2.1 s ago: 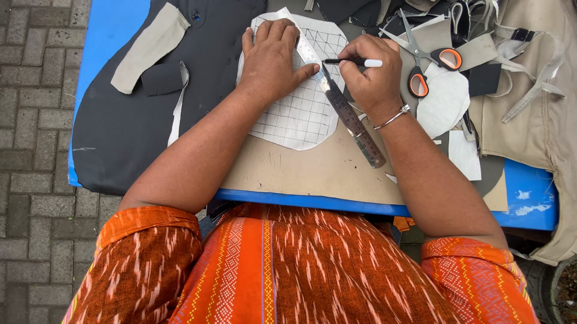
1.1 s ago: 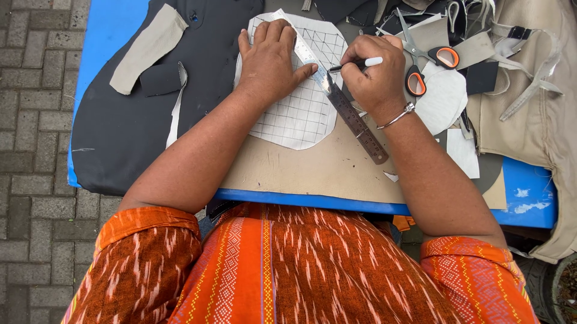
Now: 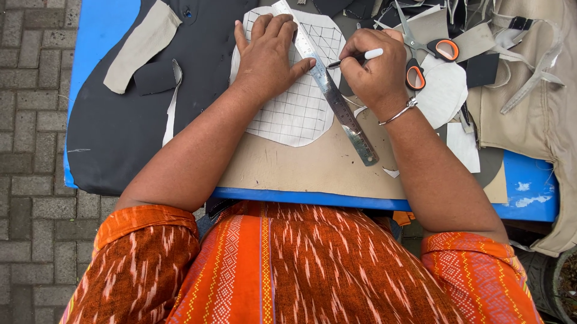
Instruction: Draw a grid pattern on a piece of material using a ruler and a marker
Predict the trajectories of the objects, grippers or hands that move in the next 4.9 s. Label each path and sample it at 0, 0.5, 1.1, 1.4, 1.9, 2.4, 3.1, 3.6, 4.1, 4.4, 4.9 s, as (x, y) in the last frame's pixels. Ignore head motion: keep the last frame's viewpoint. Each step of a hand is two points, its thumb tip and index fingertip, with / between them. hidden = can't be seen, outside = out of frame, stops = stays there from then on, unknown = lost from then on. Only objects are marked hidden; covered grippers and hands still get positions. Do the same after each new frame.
metal ruler: (325, 83) (324, 84) (325, 85) (324, 84) (309, 87) (305, 87) (306, 85) (307, 84) (312, 80) stops
black marker with white cap: (355, 59) (354, 60) (353, 64) (354, 65) (363, 41) (336, 36) (308, 25) (307, 26) (306, 27) (307, 27) (316, 33)
left hand: (314, 63)/(294, 28) (315, 60)/(301, 22) (315, 61)/(299, 25) (314, 61)/(299, 25) (299, 66)/(282, 29) (295, 65)/(277, 30) (294, 64)/(275, 28) (295, 64)/(276, 27) (300, 61)/(276, 29) stops
right hand: (352, 61)/(346, 61) (349, 61)/(345, 60) (349, 64)/(346, 66) (349, 66)/(348, 69) (356, 41)/(354, 35) (336, 39)/(327, 31) (305, 29)/(304, 21) (304, 29)/(304, 21) (304, 30)/(304, 23) (304, 31)/(304, 24) (316, 37)/(314, 32)

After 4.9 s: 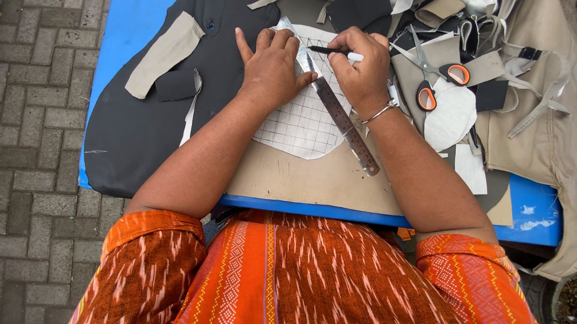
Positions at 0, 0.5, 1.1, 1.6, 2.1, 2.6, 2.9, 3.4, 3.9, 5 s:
black marker with white cap: (334, 52) (335, 53) (334, 54) (333, 55) (345, 56) (348, 64) (344, 65) (344, 67) (343, 68) (354, 73)
right hand: (334, 55)/(333, 51) (334, 57)/(332, 51) (331, 57)/(330, 52) (331, 57)/(330, 54) (347, 58)/(341, 55) (344, 67)/(344, 60) (341, 68)/(342, 63) (341, 71)/(340, 66) (341, 71)/(340, 66) (354, 75)/(350, 71)

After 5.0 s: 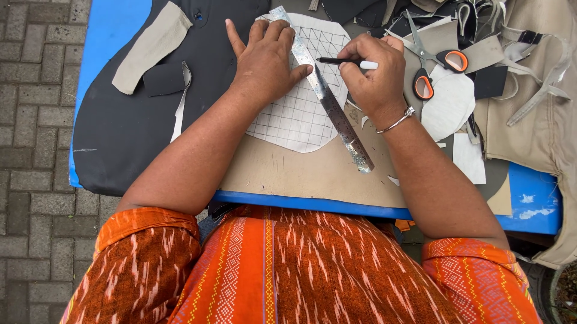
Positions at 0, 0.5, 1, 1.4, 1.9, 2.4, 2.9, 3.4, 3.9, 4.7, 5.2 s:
black marker with white cap: (347, 62) (344, 63) (344, 64) (344, 64) (344, 65) (352, 69) (365, 74) (359, 79) (357, 80) (362, 91) (368, 89)
left hand: (311, 68)/(291, 36) (312, 67)/(291, 35) (313, 68)/(288, 38) (314, 68)/(287, 40) (315, 67)/(288, 39) (315, 68)/(288, 39) (324, 77)/(289, 36) stops
right hand: (347, 64)/(344, 60) (346, 66)/(340, 62) (346, 66)/(341, 62) (346, 67)/(340, 62) (347, 68)/(341, 63) (354, 70)/(348, 69) (365, 78)/(362, 68) (358, 85)/(357, 77) (356, 85)/(354, 79) (363, 95)/(357, 89) (368, 91)/(362, 87)

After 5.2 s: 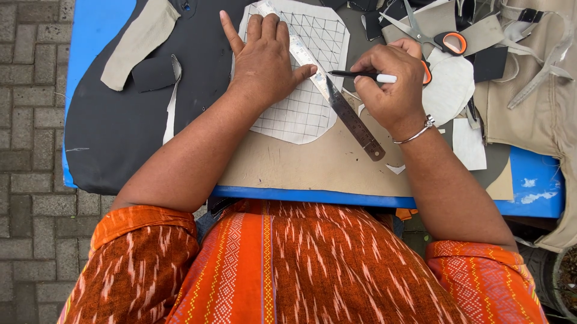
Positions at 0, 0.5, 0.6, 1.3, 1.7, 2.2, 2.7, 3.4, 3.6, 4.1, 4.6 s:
metal ruler: (321, 80) (321, 81) (321, 81) (312, 85) (295, 97) (287, 96) (303, 87) (323, 65) (328, 48) (369, 29) (307, 49)
black marker with white cap: (362, 76) (357, 77) (357, 77) (378, 52) (352, 54) (307, 69) (315, 60) (351, 39) (374, 8) (417, 12) (348, 29)
white material with drawn grid: (290, 72) (290, 72) (290, 72) (290, 72) (290, 72) (286, 72) (288, 73) (290, 72) (276, 73) (272, 82) (273, 84)
left hand: (319, 65)/(280, 23) (318, 65)/(283, 19) (318, 65)/(282, 20) (310, 72)/(275, 30) (293, 85)/(265, 37) (256, 45)/(251, 13) (251, 56)/(244, 9) (243, 58)/(247, 16) (221, 41)/(250, 3) (322, 65)/(335, 65) (281, 48)/(265, 9)
right hand: (363, 77)/(357, 73) (358, 79)/(352, 74) (358, 79)/(351, 75) (376, 55)/(374, 42) (342, 60)/(339, 51) (308, 117)/(302, 81) (311, 118)/(307, 71) (345, 93)/(338, 45) (365, 75)/(357, 26) (400, 62)/(401, 7) (346, 70)/(335, 27)

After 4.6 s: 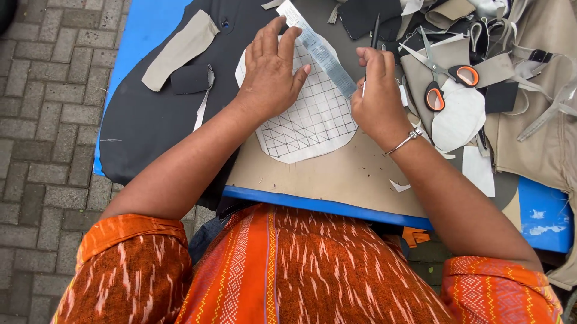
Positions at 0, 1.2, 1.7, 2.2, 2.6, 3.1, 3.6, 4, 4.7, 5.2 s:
metal ruler: (332, 68) (336, 93) (341, 75) (297, 110) (301, 111) (311, 112) (300, 119) (295, 121) (309, 117) (320, 113)
black marker with white cap: (371, 54) (352, 58) (366, 46) (327, 31) (329, 37) (335, 26) (322, 38) (324, 57) (331, 55) (330, 54)
white material with drawn grid: (297, 97) (299, 98) (317, 94) (323, 102) (327, 100) (335, 108) stops
left hand: (308, 67)/(298, 31) (289, 68)/(275, 36) (293, 80)/(276, 54) (292, 77)/(284, 44) (296, 95)/(288, 60) (284, 92)/(287, 76) (297, 106)/(285, 78) (297, 109)/(283, 67) (300, 93)/(291, 65) (310, 92)/(290, 67)
right hand: (366, 90)/(359, 52) (331, 103)/(340, 69) (347, 81)/(349, 44) (300, 70)/(315, 21) (320, 61)/(321, 35) (344, 56)/(321, 40) (314, 38)/(312, 19) (314, 52)/(313, 48) (318, 57)/(317, 51) (318, 56)/(314, 51)

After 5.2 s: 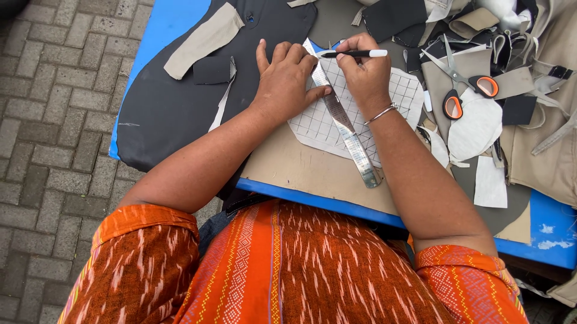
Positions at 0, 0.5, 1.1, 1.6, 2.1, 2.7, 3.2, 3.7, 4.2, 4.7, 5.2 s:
black marker with white cap: (354, 54) (353, 56) (349, 59) (353, 65) (375, 44) (363, 78) (362, 81) (368, 85) (374, 86) (372, 87) (369, 88)
left hand: (330, 91)/(312, 65) (331, 91)/(313, 66) (332, 90)/(312, 67) (332, 90)/(312, 67) (333, 90)/(312, 65) (331, 90)/(313, 64) (332, 90)/(314, 63) (332, 90)/(314, 63) (333, 90)/(312, 64) (332, 89)/(311, 65) (340, 99)/(315, 61)
right hand: (342, 55)/(339, 50) (341, 57)/(339, 52) (338, 60)/(336, 56) (346, 66)/(340, 64) (362, 47)/(357, 41) (352, 78)/(349, 70) (352, 82)/(348, 76) (359, 87)/(353, 83) (366, 88)/(357, 88) stops

